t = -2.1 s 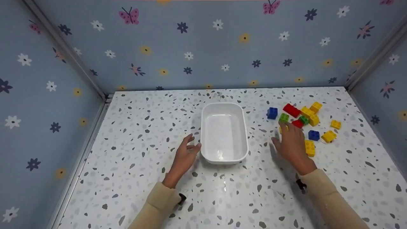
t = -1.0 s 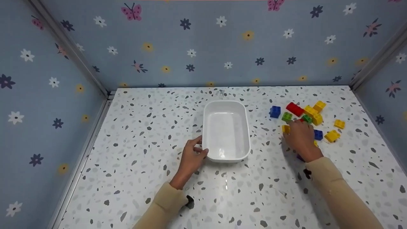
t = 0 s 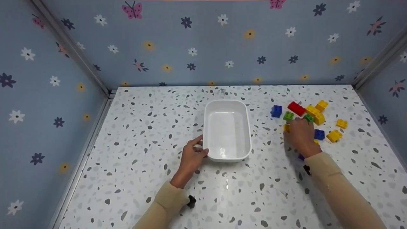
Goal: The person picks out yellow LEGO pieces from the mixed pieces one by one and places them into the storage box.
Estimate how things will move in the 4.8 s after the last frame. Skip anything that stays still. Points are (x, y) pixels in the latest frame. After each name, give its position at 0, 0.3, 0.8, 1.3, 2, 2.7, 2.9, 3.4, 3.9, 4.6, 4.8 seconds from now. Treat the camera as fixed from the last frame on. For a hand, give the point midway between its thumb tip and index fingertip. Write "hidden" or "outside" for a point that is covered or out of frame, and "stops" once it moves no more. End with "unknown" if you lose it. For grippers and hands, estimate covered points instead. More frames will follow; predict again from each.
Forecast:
small square yellow brick: (287, 128) (286, 128) (283, 126) (279, 123) (266, 120) (254, 122) (251, 124) (243, 128) (237, 131) (228, 138) (226, 139)
right hand: (280, 125) (280, 125) (277, 122) (271, 121) (259, 120) (247, 120) (245, 122) (237, 127) (231, 129) (224, 135) (223, 136)

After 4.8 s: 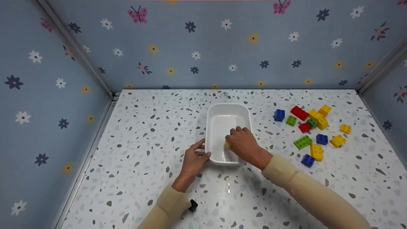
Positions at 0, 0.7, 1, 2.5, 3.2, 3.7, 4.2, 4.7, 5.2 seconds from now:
small square yellow brick: (228, 142) (221, 148) stops
right hand: (225, 140) (218, 144) (216, 145) (240, 130) (267, 131) (290, 136) (304, 143) (309, 150) (310, 152)

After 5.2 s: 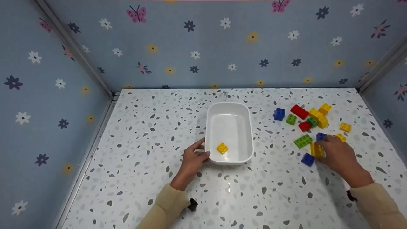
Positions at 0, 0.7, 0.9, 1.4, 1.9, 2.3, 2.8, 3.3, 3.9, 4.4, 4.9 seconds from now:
long rectangular yellow brick: (317, 150) (317, 150) (317, 150) (318, 150) (317, 148) (316, 148) (313, 139) (298, 132) (282, 128) (271, 127) (257, 125)
right hand: (310, 150) (310, 150) (310, 150) (311, 149) (313, 150) (316, 151) (313, 140) (297, 132) (283, 128) (271, 127) (256, 125)

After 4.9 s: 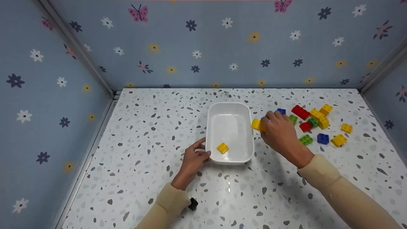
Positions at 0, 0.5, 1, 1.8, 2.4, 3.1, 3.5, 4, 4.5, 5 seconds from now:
long rectangular yellow brick: (258, 125) (244, 126) (235, 127) (228, 131) (221, 131) (218, 134) (219, 136) stops
right hand: (257, 125) (243, 124) (235, 125) (228, 127) (220, 126) (216, 128) (217, 129) (215, 130) (215, 131) (224, 122)

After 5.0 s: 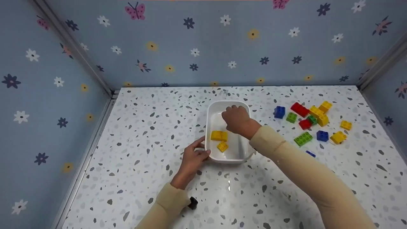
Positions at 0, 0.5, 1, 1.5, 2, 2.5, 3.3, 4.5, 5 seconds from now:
chunky yellow brick: (338, 137) (338, 137) (338, 137) (338, 137) (338, 137) (338, 137) (337, 137) (339, 130) (322, 123)
right hand: (223, 120) (237, 113) (256, 111) (275, 110) (294, 113) (324, 118) (336, 133) (336, 129) (319, 121)

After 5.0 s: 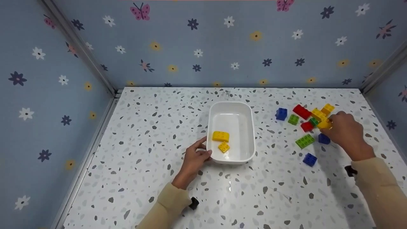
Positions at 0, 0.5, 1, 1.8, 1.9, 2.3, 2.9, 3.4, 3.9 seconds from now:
chunky yellow brick: (324, 125) (303, 119) (278, 115) (253, 117) (251, 118) (243, 120) (235, 119) (228, 120) (223, 121)
right hand: (321, 124) (297, 119) (274, 114) (249, 114) (247, 115) (240, 117) (232, 116) (225, 117) (220, 118)

